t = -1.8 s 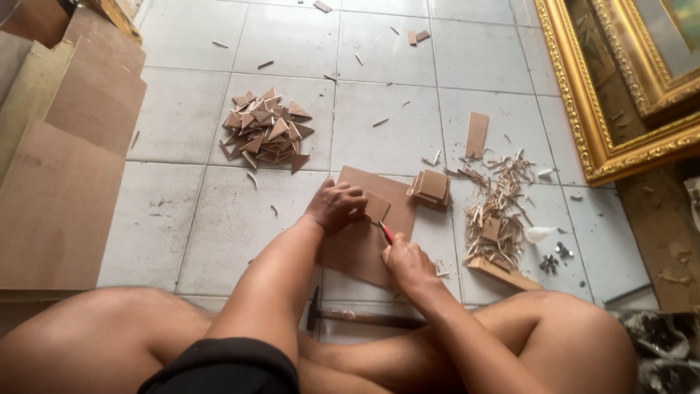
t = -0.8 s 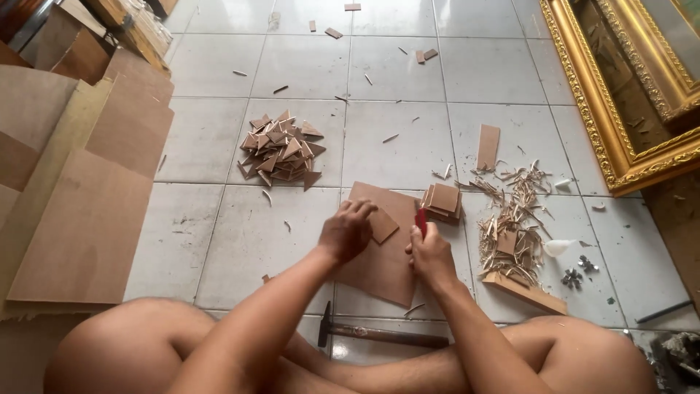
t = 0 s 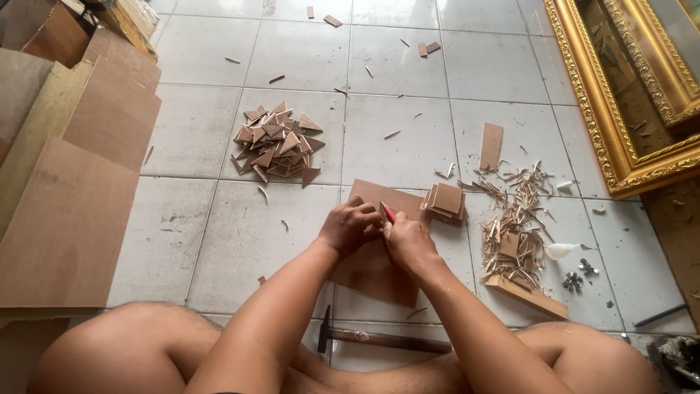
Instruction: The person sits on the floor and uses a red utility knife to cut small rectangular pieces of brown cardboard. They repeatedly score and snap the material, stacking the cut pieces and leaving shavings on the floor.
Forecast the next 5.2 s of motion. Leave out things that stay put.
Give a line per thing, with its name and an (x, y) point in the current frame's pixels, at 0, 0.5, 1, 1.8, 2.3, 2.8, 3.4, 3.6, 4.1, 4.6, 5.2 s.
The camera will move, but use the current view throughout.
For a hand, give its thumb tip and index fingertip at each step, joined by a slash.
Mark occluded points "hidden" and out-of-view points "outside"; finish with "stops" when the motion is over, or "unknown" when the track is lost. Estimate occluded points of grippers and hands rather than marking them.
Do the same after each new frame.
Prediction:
red utility knife: (389, 213) (392, 228) (404, 255) (405, 225) (417, 224) (410, 230) (394, 256) stops
small brown cardboard piece: (377, 219) (388, 220) (387, 222) (386, 232) (383, 224) (369, 231) (368, 237) stops
left hand: (382, 229)/(371, 226) (382, 226)/(370, 222) (381, 228)/(371, 223) (393, 243)/(388, 240) (386, 222)/(388, 219) (371, 222)/(380, 239) (365, 235)/(368, 243) (362, 233)/(368, 241) (365, 234)/(370, 243) stops
right hand: (387, 224)/(400, 228) (395, 240)/(405, 245) (409, 270)/(415, 273) (395, 239)/(400, 239) (397, 228)/(397, 236) (394, 233)/(392, 250) (393, 260)/(403, 274) stops

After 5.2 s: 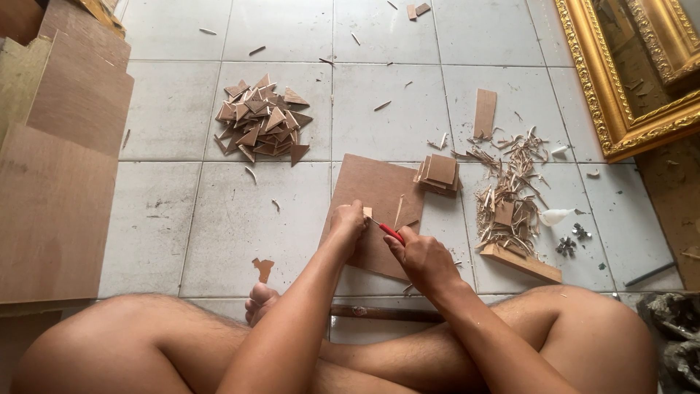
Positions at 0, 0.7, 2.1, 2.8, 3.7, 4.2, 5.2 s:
red utility knife: (390, 232) (390, 233) (390, 232) (388, 231) (391, 223) (387, 222) (411, 206)
left hand: (361, 209)/(368, 221) (360, 209)/(367, 223) (361, 207)/(367, 222) (364, 211)/(368, 225) (363, 209)/(369, 220) (363, 207)/(367, 219) (375, 213)/(366, 224)
right hand: (388, 237)/(401, 248) (387, 238)/(400, 249) (387, 238)/(399, 249) (384, 234)/(398, 245) (388, 224)/(400, 241) (385, 225)/(398, 238) (403, 209)/(396, 232)

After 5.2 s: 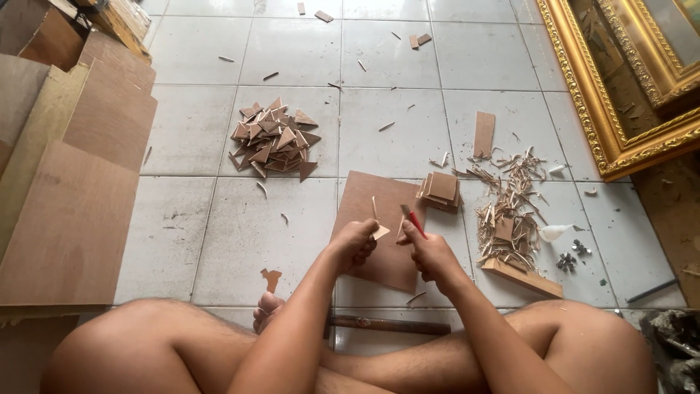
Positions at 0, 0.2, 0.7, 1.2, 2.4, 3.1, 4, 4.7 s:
red utility knife: (413, 221) (415, 221) (403, 231) (403, 242) (398, 234) (402, 223) (401, 221) (394, 231)
left hand: (379, 227)/(371, 238) (392, 232)/(381, 240) (372, 226)/(377, 231) (376, 223)/(377, 227) (376, 222)/(378, 227) (378, 221)/(380, 228) (375, 225)/(378, 226) (375, 226)/(376, 231)
right hand: (405, 223)/(399, 245) (396, 233)/(410, 247) (399, 230)/(407, 257) (397, 239)/(416, 267) (393, 230)/(409, 254) (400, 216)/(409, 247) (404, 220)/(401, 249) (390, 230)/(399, 251)

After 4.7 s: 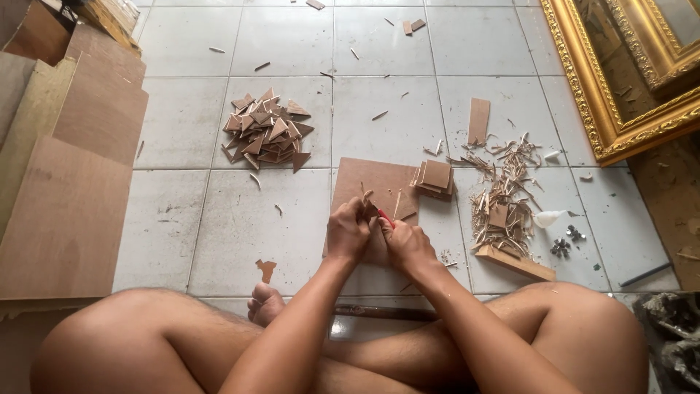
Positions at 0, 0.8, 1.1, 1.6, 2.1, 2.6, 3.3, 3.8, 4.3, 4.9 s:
red utility knife: (385, 218) (387, 210) (387, 218) (387, 220) (387, 220) (394, 174) (451, 164) (443, 161) (448, 185) (419, 198)
small brown cardboard piece: (369, 208) (371, 208) (369, 208) (369, 209) (368, 206) (362, 186) (433, 173) (435, 169) (431, 179) (433, 179)
brown cardboard triangle: (406, 209) (406, 209) (406, 209) (406, 209) (406, 209) (406, 209) (406, 209) (406, 209) (403, 216) (388, 197)
left hand: (365, 214)/(366, 219) (370, 211)/(369, 217) (368, 210)/(370, 215) (375, 212)/(368, 215) (368, 210)/(365, 215) (351, 186)/(350, 191) (383, 216)/(378, 214) (389, 229)/(382, 209) (391, 227)/(386, 223) (394, 207)/(384, 204)
right hand: (380, 217)/(391, 239) (388, 211)/(396, 243) (386, 219)/(396, 238) (386, 221)/(397, 243) (387, 222)/(397, 242) (374, 187)/(375, 195) (436, 182)/(438, 179) (429, 184)/(444, 160) (425, 202)/(434, 189) (397, 205)/(403, 208)

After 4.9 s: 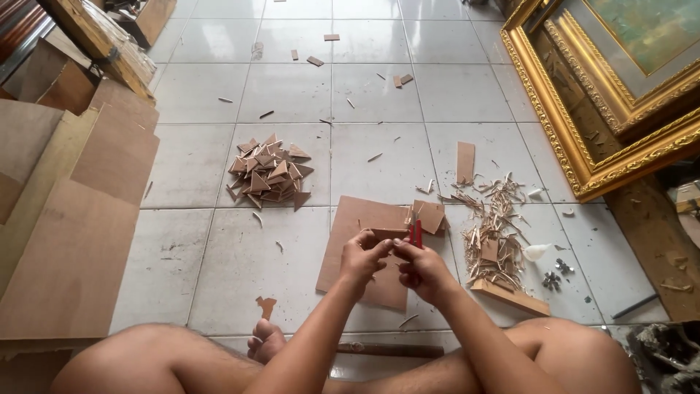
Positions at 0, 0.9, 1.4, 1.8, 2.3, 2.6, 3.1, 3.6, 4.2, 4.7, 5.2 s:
red utility knife: (416, 235) (382, 245) (379, 248) (377, 246) (382, 245) (381, 248) (382, 253) (388, 252) (387, 256) (392, 258) (386, 266)
brown cardboard triangle: (387, 234) (366, 238) (363, 240) (361, 241) (365, 240) (364, 239) (363, 240) (364, 243) (364, 242) (365, 252) (362, 250)
left hand: (392, 244)/(383, 241) (362, 238)/(371, 245) (373, 246)/(370, 245) (366, 242)/(369, 245) (370, 242)/(370, 245) (372, 245)/(369, 244) (362, 242)/(367, 244) (363, 243)/(367, 246) (365, 243)/(366, 246) (371, 251)/(367, 251) (356, 247)/(363, 257)
right hand: (395, 242)/(401, 245) (385, 256)/(386, 256) (381, 260)/(388, 260) (380, 259)/(390, 260) (383, 258)/(389, 257) (383, 262)/(392, 264) (384, 264)/(392, 268) (385, 267)/(396, 267) (390, 269)/(400, 269) (387, 269)/(387, 262) (382, 267)/(396, 279)

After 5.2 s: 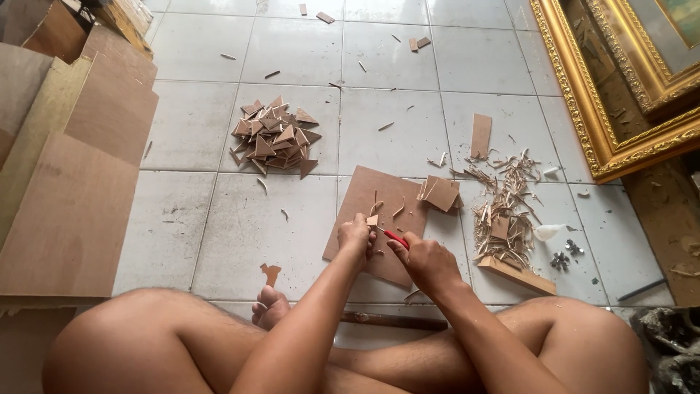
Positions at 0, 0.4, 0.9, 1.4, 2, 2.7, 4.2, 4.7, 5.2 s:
red utility knife: (396, 239) (395, 236) (392, 236) (388, 231) (395, 218) (420, 211) (397, 239) (395, 238) (390, 228)
left hand: (364, 218)/(370, 228) (364, 218)/(371, 228) (365, 219)/(373, 229) (367, 219)/(373, 229) (383, 220)/(381, 222) (383, 231)/(376, 224) (368, 218)/(372, 225) stops
right hand: (392, 239)/(405, 252) (391, 238)/(405, 251) (389, 239)/(401, 252) (384, 233)/(401, 243) (396, 220)/(402, 246) (401, 227)/(403, 230) (392, 236)/(404, 257) (389, 236)/(402, 255) (385, 227)/(401, 243)

